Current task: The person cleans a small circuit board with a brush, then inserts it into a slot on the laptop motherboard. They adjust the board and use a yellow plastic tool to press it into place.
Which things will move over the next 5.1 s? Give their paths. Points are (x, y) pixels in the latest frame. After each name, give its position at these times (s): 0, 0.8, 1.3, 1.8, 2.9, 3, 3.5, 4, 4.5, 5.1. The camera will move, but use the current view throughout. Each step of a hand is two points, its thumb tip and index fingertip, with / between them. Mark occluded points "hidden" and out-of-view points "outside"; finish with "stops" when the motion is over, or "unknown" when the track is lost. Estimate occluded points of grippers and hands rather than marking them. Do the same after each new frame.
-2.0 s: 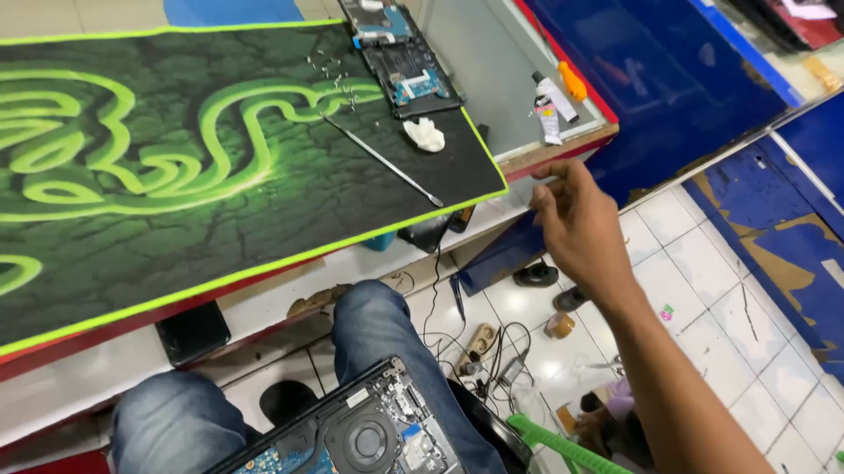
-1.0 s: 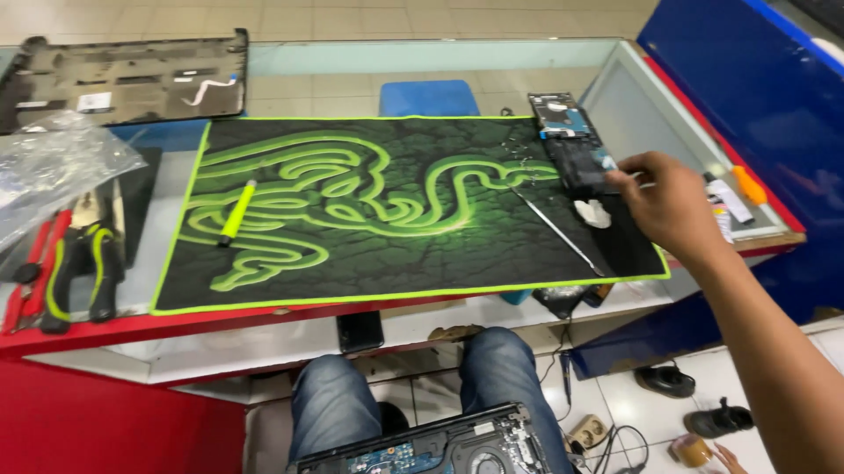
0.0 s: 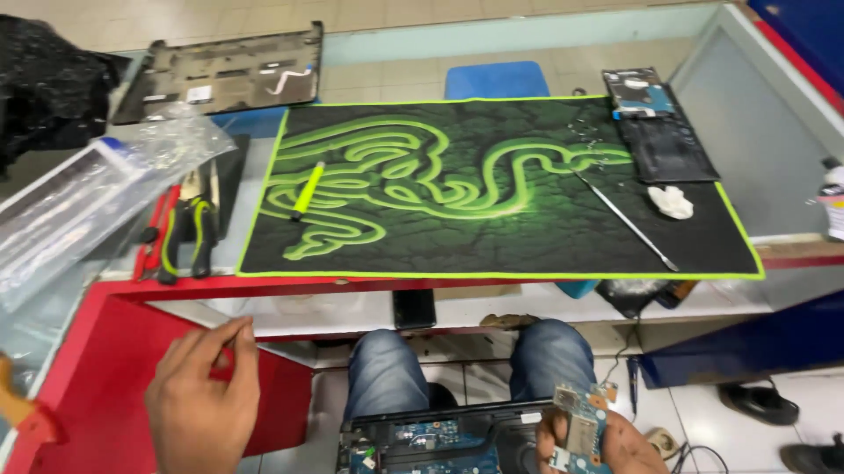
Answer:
small blue circuit board: (580, 428) (550, 463) outside outside outside outside outside outside outside outside
yellow-handled paintbrush: (18, 411) hidden hidden outside outside outside outside outside outside outside
right hand: (610, 414)/(554, 424) (570, 461)/(526, 451) outside outside outside outside outside outside outside outside

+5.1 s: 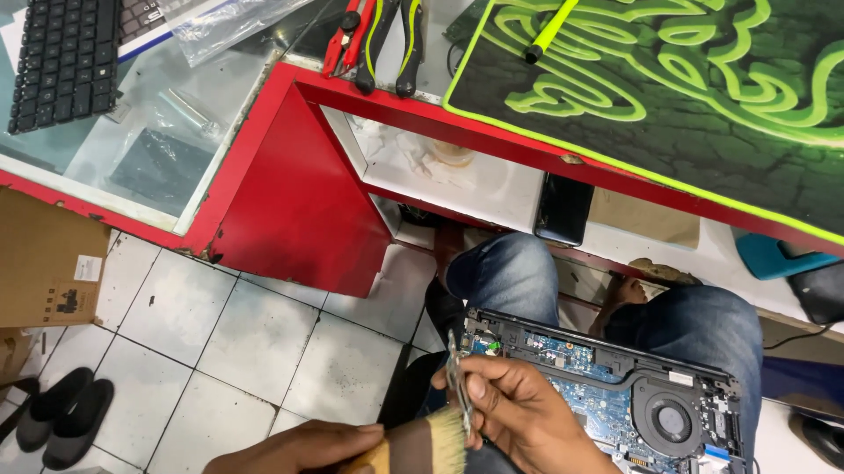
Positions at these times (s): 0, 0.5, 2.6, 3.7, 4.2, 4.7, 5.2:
small blue circuit board: (458, 386) (438, 370) (448, 367) (523, 389) (780, 408) outside (782, 472)
yellow-handled paintbrush: (402, 453) (372, 434) (442, 426) (204, 203) hidden hidden hidden
left hand: (353, 472)/(382, 423) (375, 418)/(383, 399) (414, 441)/(425, 419) (238, 175)/(214, 158) unknown
right hand: (465, 383)/(434, 387) (452, 386)/(442, 382) (465, 397)/(428, 358) (549, 392)/(490, 379) (791, 432)/(758, 385) outside outside/(764, 449)

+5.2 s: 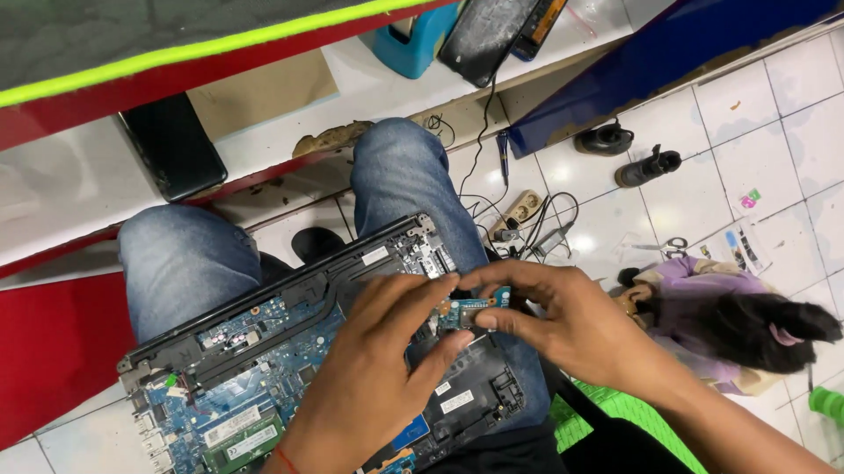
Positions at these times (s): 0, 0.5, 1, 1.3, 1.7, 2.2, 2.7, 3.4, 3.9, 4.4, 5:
small blue circuit board: (471, 312) (420, 271) (435, 275) (440, 276) (431, 285) (428, 287) (426, 281) (440, 292) (428, 291) (402, 287) (427, 296)
left hand: (455, 334)/(447, 283) (396, 286)/(401, 277) (421, 284)/(422, 280) (425, 285)/(425, 278) (417, 300)/(418, 298) (415, 301)/(417, 295) (410, 287)/(419, 269) (424, 303)/(428, 297) (406, 298)/(420, 290) (383, 294)/(395, 287) (406, 302)/(417, 297)
right hand: (478, 315)/(463, 289) (444, 321)/(445, 285) (453, 310)/(452, 303) (449, 308)/(485, 287) (453, 307)/(498, 287) (451, 312)/(496, 254) (451, 310)/(481, 272) (450, 306)/(497, 262) (448, 326)/(461, 296) (449, 313)/(452, 314) (447, 310)/(459, 264)

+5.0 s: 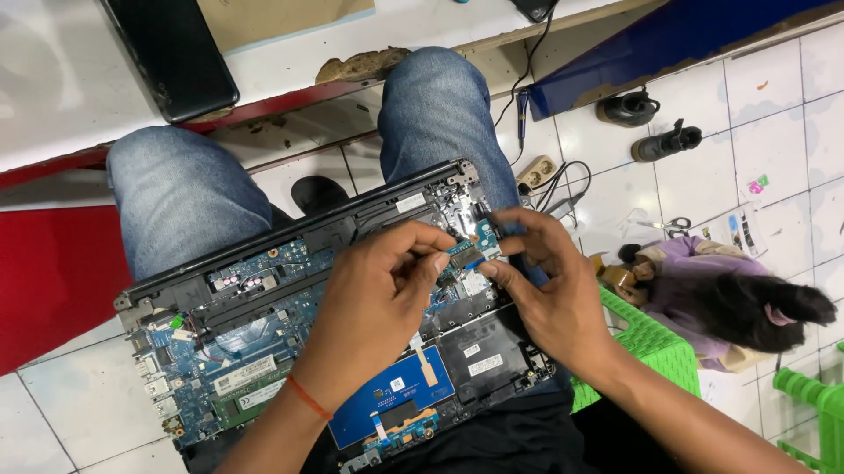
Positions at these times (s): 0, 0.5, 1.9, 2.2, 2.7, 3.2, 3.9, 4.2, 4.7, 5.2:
small blue circuit board: (468, 252) (476, 252) (477, 254) (476, 253) (474, 249) (476, 254) (414, 202) (394, 235) (417, 251) (451, 258)
left hand: (446, 256)/(455, 252) (451, 252)/(458, 252) (452, 254)/(461, 250) (452, 250)/(459, 248) (452, 250)/(454, 248) (453, 255)/(456, 256) (399, 224)/(415, 195) (403, 255)/(420, 235) (417, 255)/(442, 251) (430, 247)/(436, 249)
right hand: (482, 269)/(499, 221) (485, 267)/(513, 196) (485, 265)/(511, 207) (485, 264)/(512, 208) (484, 265)/(512, 210) (485, 266)/(512, 212) (484, 266)/(511, 219) stops

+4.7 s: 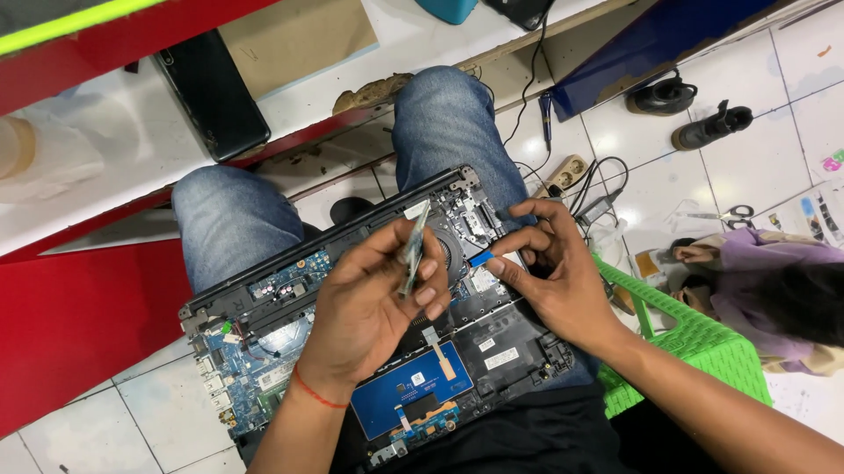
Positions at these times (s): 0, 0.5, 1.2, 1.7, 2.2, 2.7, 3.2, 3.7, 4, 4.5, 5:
small blue circuit board: (414, 250) (450, 256) (466, 278) (462, 242) (468, 242) (458, 226) (466, 225) stops
left hand: (414, 253)/(436, 249) (428, 246)/(437, 249) (431, 273)/(473, 260) (463, 230)/(453, 255) (466, 229)/(461, 230) (450, 215)/(449, 228) (462, 217)/(459, 216) (465, 213)/(465, 216) (464, 215)/(462, 220) (462, 219)/(458, 228) (463, 228)/(459, 234)
right hand: (490, 262)/(511, 218) (492, 261)/(511, 219) (492, 262)/(511, 219) (491, 262)/(510, 221) (493, 264)/(496, 240) (490, 263)/(502, 221) (492, 261)/(517, 208) stops

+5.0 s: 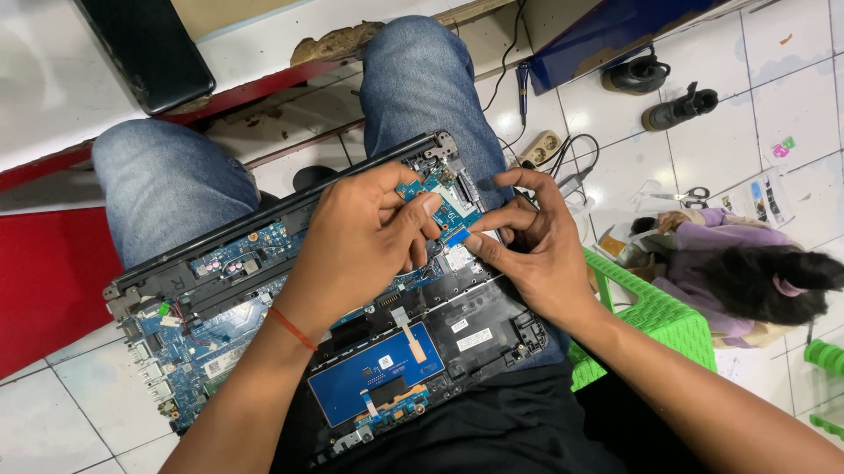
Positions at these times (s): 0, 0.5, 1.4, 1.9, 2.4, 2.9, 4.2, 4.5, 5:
left hand: (440, 200)/(435, 207) (446, 205)/(441, 197) (441, 215)/(433, 209) (441, 214)/(433, 205) (446, 218)/(430, 211) (449, 226)/(438, 210) (446, 207)/(428, 222) (453, 226)/(433, 216) (445, 221)/(421, 220)

